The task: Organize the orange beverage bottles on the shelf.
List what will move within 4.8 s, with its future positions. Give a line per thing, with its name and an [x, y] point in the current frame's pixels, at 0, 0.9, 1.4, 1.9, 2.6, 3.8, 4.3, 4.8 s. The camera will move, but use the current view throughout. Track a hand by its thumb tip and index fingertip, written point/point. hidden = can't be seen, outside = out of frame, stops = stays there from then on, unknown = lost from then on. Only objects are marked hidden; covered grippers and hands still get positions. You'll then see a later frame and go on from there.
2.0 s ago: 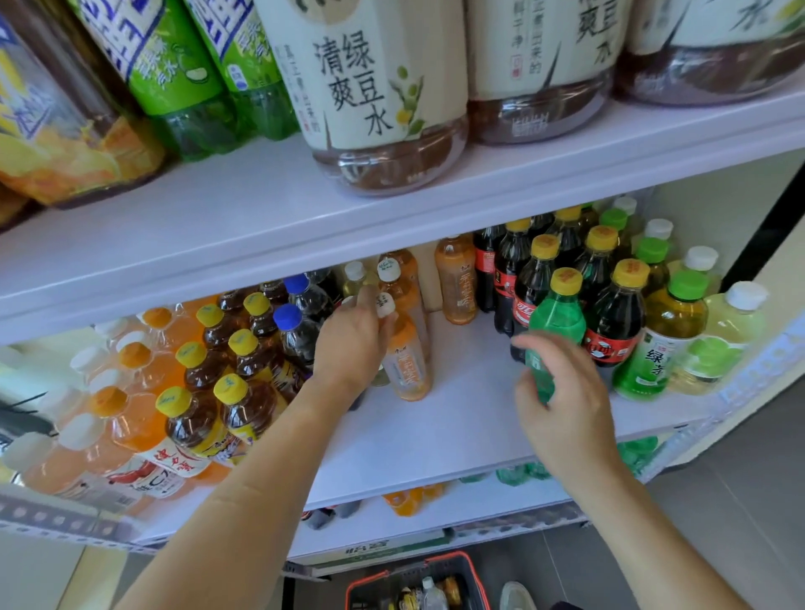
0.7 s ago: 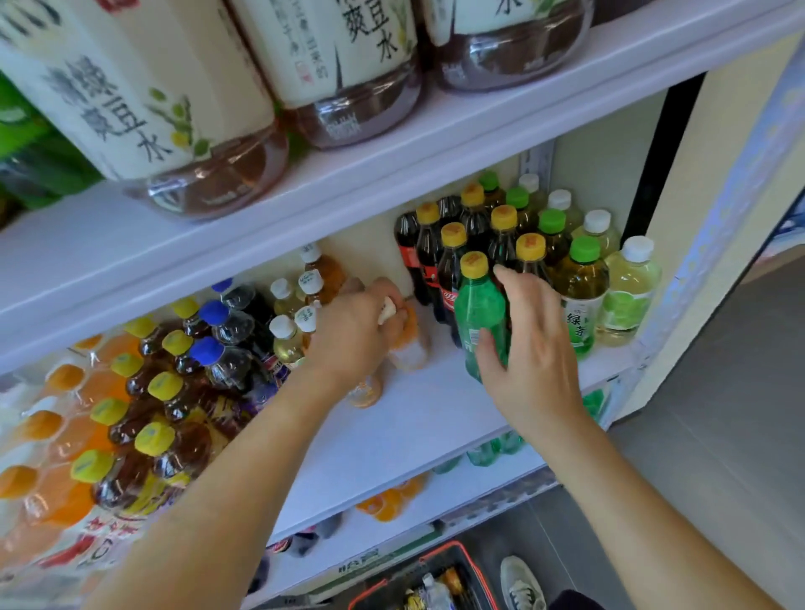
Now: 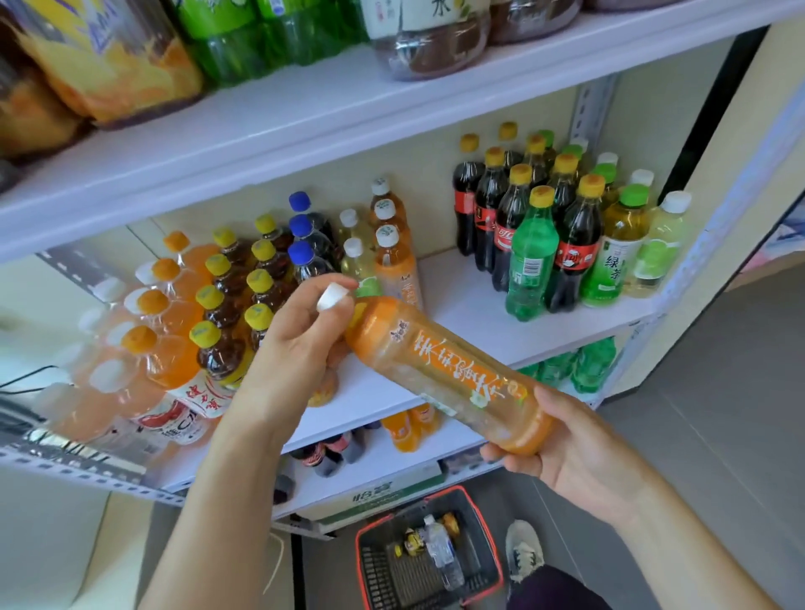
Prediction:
orange tea bottle with white cap: [447, 374] [489, 320] [459, 318] [465, 332] [475, 331] [481, 323] [473, 332] [438, 309]
orange tea bottle with white cap: [398, 273] [398, 273] [398, 273] [398, 273] [398, 273] [398, 273] [408, 265] [412, 249]
left hand: [345, 294]/[363, 290] [407, 237]/[396, 253] [389, 240]/[391, 241] [401, 234]/[384, 259] [398, 225]/[400, 254] [436, 223]/[432, 250] [408, 238]/[393, 231] [412, 207]/[403, 199]
right hand: [525, 392]/[478, 388] [537, 320]/[484, 382] [512, 355]/[474, 351] [509, 353]/[470, 353] [516, 333]/[461, 376] [461, 374]/[463, 349] [465, 377]/[466, 344] [433, 349]/[427, 314]

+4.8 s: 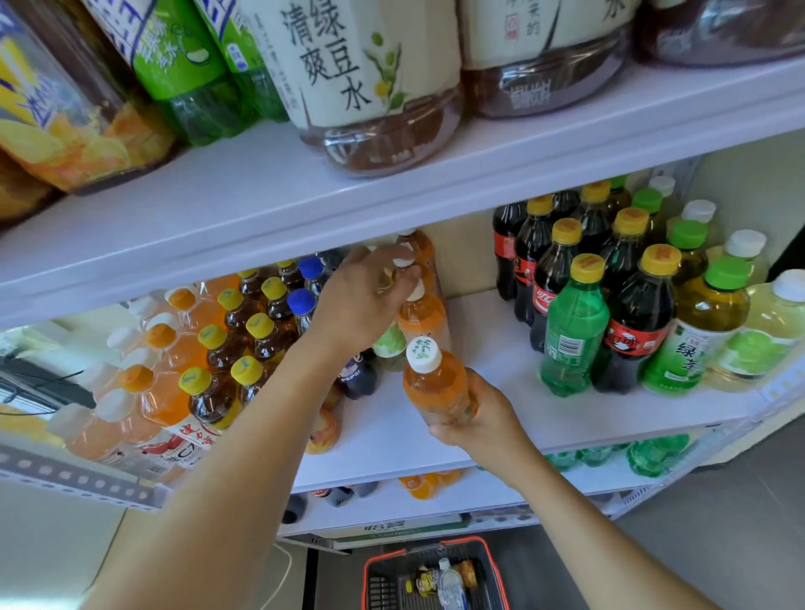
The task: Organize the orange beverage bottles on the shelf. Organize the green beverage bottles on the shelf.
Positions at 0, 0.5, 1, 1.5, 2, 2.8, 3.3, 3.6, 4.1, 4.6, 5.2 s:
green soda bottle with yellow cap: [574, 330] [574, 330] [574, 330] [578, 348] [512, 431] [379, 588] outside [434, 552] [506, 485] [521, 478] [568, 449]
left hand: [419, 269]/[414, 255] [443, 352]/[416, 315] [436, 337]/[413, 305] [603, 296]/[590, 262] [464, 319]/[444, 334] [168, 506]/[198, 534] [154, 577]/[194, 520] [225, 479]/[258, 487] [372, 399]/[352, 367] [415, 409]/[368, 366] [499, 424]/[442, 340]
right hand: [432, 430]/[434, 383] [428, 404]/[437, 366] [496, 388]/[493, 356] [598, 403]/[598, 368] [573, 447]/[532, 430] outside/[470, 608] outside [608, 589]/outside [674, 553]/[586, 502] [662, 478]/[577, 500] [679, 431]/[583, 482]

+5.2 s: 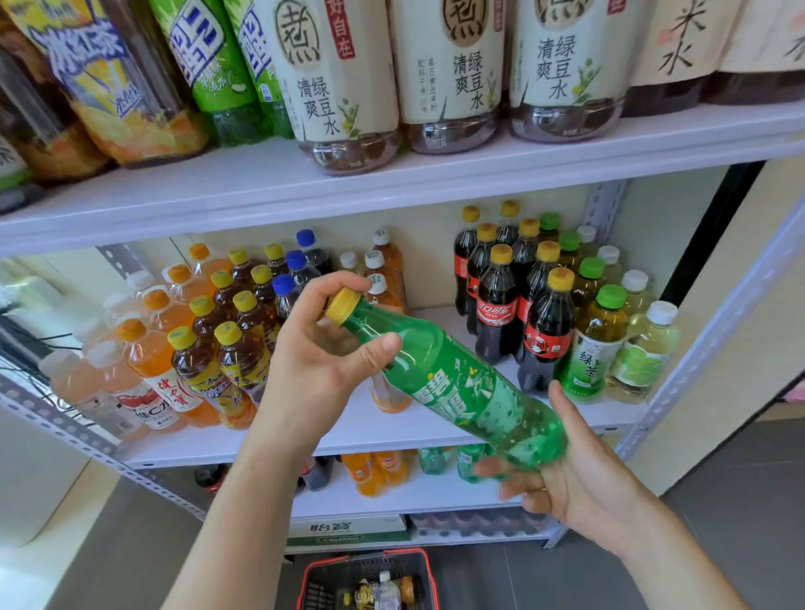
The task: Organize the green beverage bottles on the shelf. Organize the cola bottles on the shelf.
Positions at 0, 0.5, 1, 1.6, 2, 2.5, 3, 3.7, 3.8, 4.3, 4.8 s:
green soda bottle with yellow cap: [455, 381] [454, 354] [449, 337] [436, 285] [435, 286] [431, 281] [427, 262] stops
cola bottle with red label and yellow cap: [497, 307] [497, 307] [497, 307] [497, 307] [490, 314] [480, 311] [491, 351] [456, 366] [459, 366] [455, 382] [456, 371]
left hand: [399, 337]/[373, 286] [413, 327]/[394, 270] [428, 329]/[395, 275] [435, 278]/[424, 243] [422, 254]/[424, 240] [413, 254]/[422, 233] [515, 320]/[510, 290] [446, 312]/[491, 325] [441, 302]/[479, 313] [453, 323]/[447, 330] [472, 315]/[448, 309]
right hand: [541, 387]/[476, 427] [525, 385]/[495, 384] [507, 357]/[500, 352] [505, 301]/[498, 270] [507, 282]/[492, 238] [492, 305]/[476, 276] [509, 282]/[510, 253] [531, 399]/[478, 426] [523, 405]/[483, 416] [503, 429]/[509, 396] [489, 446]/[500, 397]

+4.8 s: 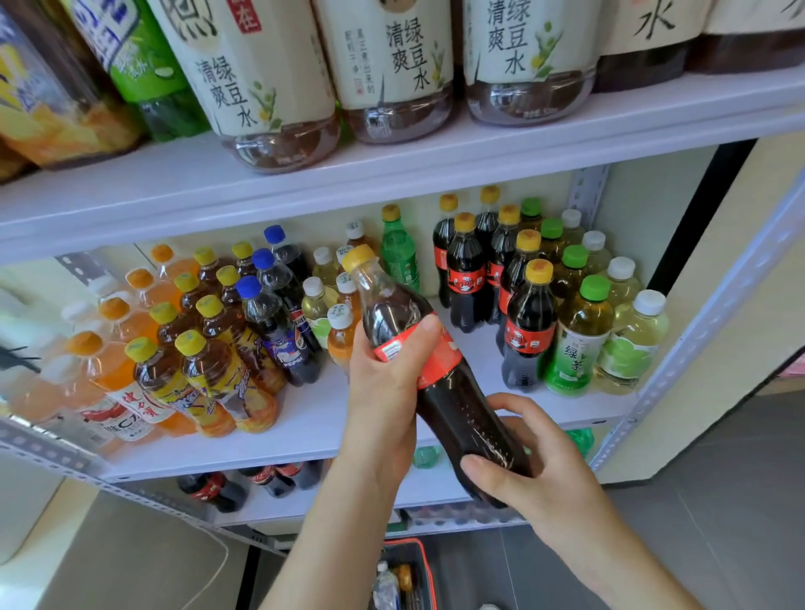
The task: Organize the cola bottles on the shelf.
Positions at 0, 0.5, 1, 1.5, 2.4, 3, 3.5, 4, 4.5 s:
cola bottle with red label and yellow cap: [431, 375] [418, 378] [423, 381] [417, 381] [449, 372] [437, 361] [428, 338] [404, 299] [401, 293]
left hand: [438, 321]/[416, 312] [415, 327]/[410, 320] [396, 299]/[387, 295] [378, 310]/[374, 289] [392, 269]/[383, 303] [409, 274]/[398, 279] [406, 272]/[394, 271] [404, 258]/[389, 241] [392, 246]/[383, 223]
right hand: [459, 464]/[473, 408] [483, 413]/[452, 416] [462, 449]/[463, 407] [509, 405]/[442, 442] [473, 462]/[495, 389] [455, 432]/[472, 387] [479, 404]/[485, 365] [524, 354]/[524, 315] [543, 293]/[546, 247]

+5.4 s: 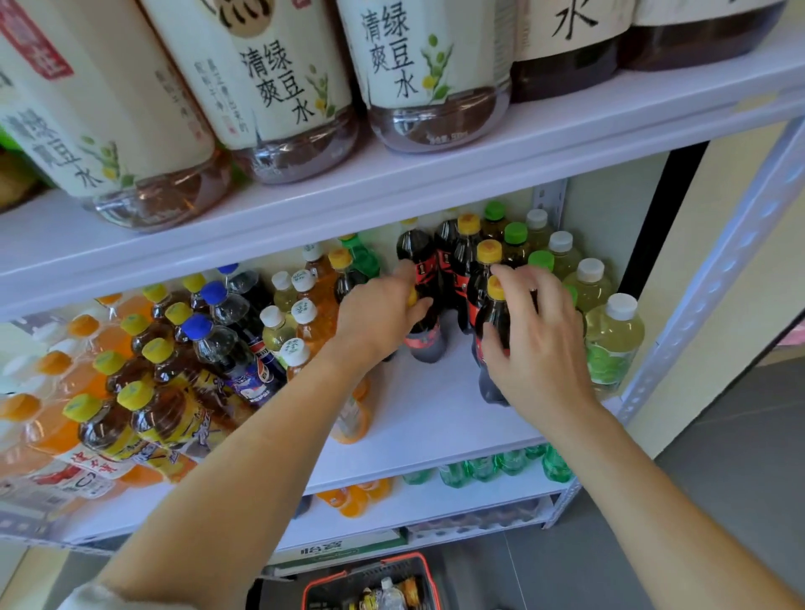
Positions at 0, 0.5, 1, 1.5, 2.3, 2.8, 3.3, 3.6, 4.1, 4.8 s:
cola bottle with red label and yellow cap: [424, 327] [327, 466] outside outside [243, 454] [229, 465] [210, 486] [197, 484] [204, 485] [316, 350]
left hand: [427, 296]/[402, 283] [220, 333]/[240, 343] [9, 571]/[172, 501] outside/[77, 523] [236, 395]/[265, 360] [219, 379]/[250, 349] [235, 394]/[244, 353] [269, 390]/[252, 340] [238, 326]/[254, 337] [349, 300]/[325, 287]
right hand: [492, 327]/[498, 271] [409, 473]/[359, 506] outside outside [291, 489]/[257, 514] unknown

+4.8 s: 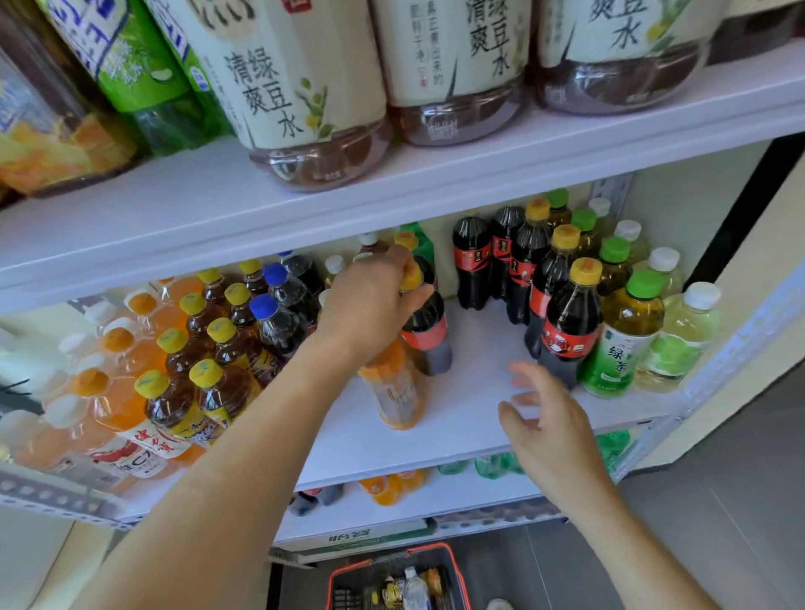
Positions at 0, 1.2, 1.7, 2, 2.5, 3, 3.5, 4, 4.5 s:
cola bottle with red label and yellow cap: [426, 327] [421, 303] stops
cola bottle with red label and yellow cap: [473, 258] [482, 268] [480, 367] [451, 384] [439, 395] [454, 390] stops
left hand: [431, 281]/[404, 268] [476, 241]/[481, 212] [468, 258]/[452, 270] [383, 271]/[391, 287] [375, 280]/[370, 297] [376, 280]/[372, 292] [385, 285]/[392, 289] [394, 280]/[392, 291] [423, 296]/[407, 295]
right hand: [501, 404]/[505, 366] [557, 319]/[596, 254] [503, 430]/[522, 353] [527, 439]/[512, 417] [525, 455]/[505, 421] [554, 427]/[493, 454] [549, 427]/[495, 459] [535, 434]/[488, 439] [513, 436]/[482, 438]

